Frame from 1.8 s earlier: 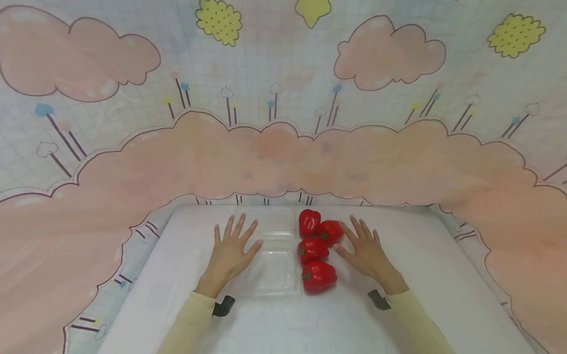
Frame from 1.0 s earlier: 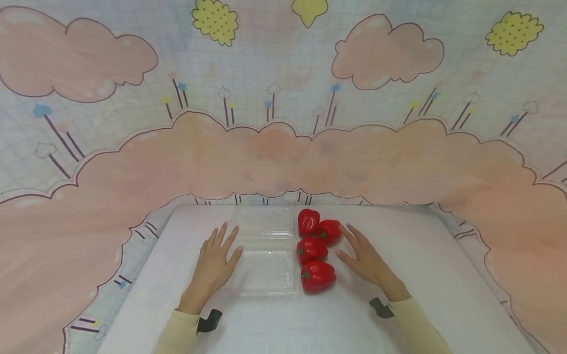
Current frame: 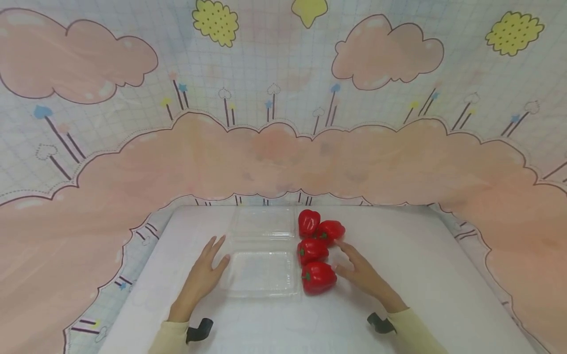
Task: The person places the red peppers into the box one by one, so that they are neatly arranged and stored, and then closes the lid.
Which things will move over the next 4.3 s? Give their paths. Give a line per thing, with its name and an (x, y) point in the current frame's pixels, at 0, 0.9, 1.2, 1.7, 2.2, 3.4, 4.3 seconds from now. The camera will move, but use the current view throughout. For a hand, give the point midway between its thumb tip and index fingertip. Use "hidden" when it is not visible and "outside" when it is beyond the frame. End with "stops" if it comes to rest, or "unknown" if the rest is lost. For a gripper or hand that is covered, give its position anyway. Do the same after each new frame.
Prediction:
red bell pepper: (319, 277) (319, 277) (319, 277) (319, 276) (324, 272) (308, 255) (283, 251)
left hand: (220, 246) (219, 258) stops
right hand: (327, 254) (315, 266) (313, 270) (312, 274) (316, 270) (303, 254) (277, 249)

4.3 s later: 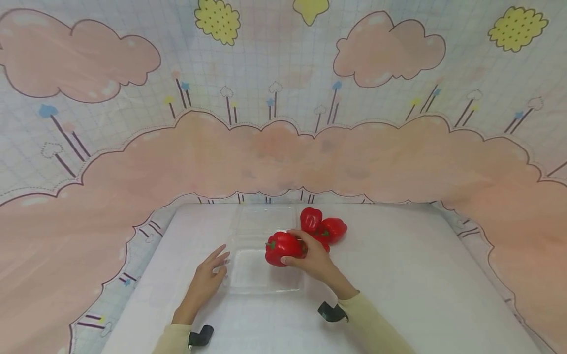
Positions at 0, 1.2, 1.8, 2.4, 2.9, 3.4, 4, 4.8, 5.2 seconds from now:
red bell pepper: (284, 249) (258, 254) (252, 254) (248, 254) stops
right hand: (279, 246) (253, 250) (247, 251) (243, 251) (240, 252) (241, 252) (243, 246) (259, 243) (273, 241)

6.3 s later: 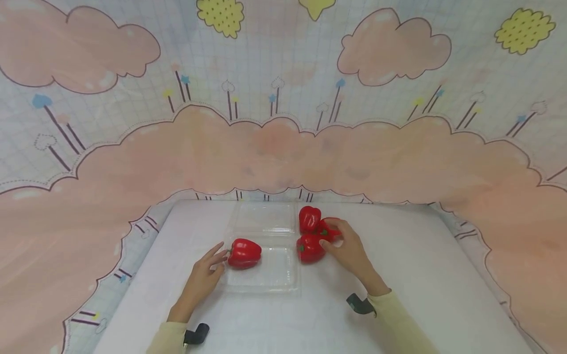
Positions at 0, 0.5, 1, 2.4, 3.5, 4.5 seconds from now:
red bell pepper: (330, 231) (330, 231) (331, 229) (334, 230) (344, 230) (340, 230)
right hand: (317, 232) (327, 229) (329, 229) (327, 228) (338, 227) (335, 228)

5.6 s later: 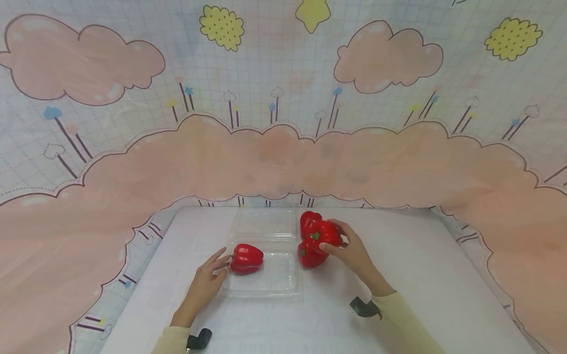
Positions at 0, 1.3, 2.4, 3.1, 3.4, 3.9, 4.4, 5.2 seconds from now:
red bell pepper: (326, 237) (296, 248) (279, 250) (277, 249) (276, 251) (277, 253) (277, 256) (280, 259)
right hand: (318, 233) (289, 245) (269, 249) (268, 249) (267, 251) (268, 253) (268, 253) (275, 241)

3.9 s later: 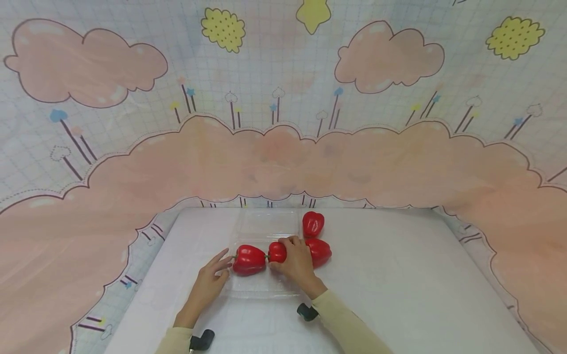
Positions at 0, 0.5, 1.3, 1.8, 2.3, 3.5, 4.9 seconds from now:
right hand: (270, 254) (270, 254) (277, 241) (289, 240) (303, 241) (314, 251) (308, 252)

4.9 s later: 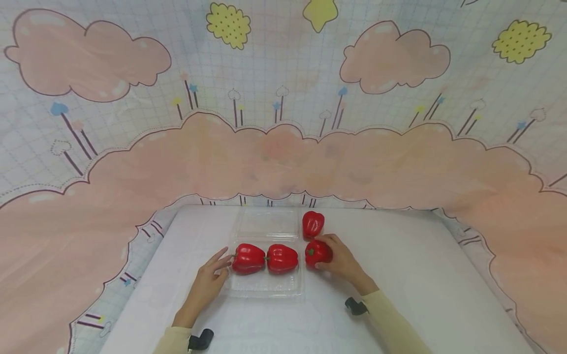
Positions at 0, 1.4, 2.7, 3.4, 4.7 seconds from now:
red bell pepper: (319, 254) (326, 248) (316, 254) (304, 257) (281, 264)
right hand: (309, 251) (317, 244) (304, 248) (292, 253) (268, 261)

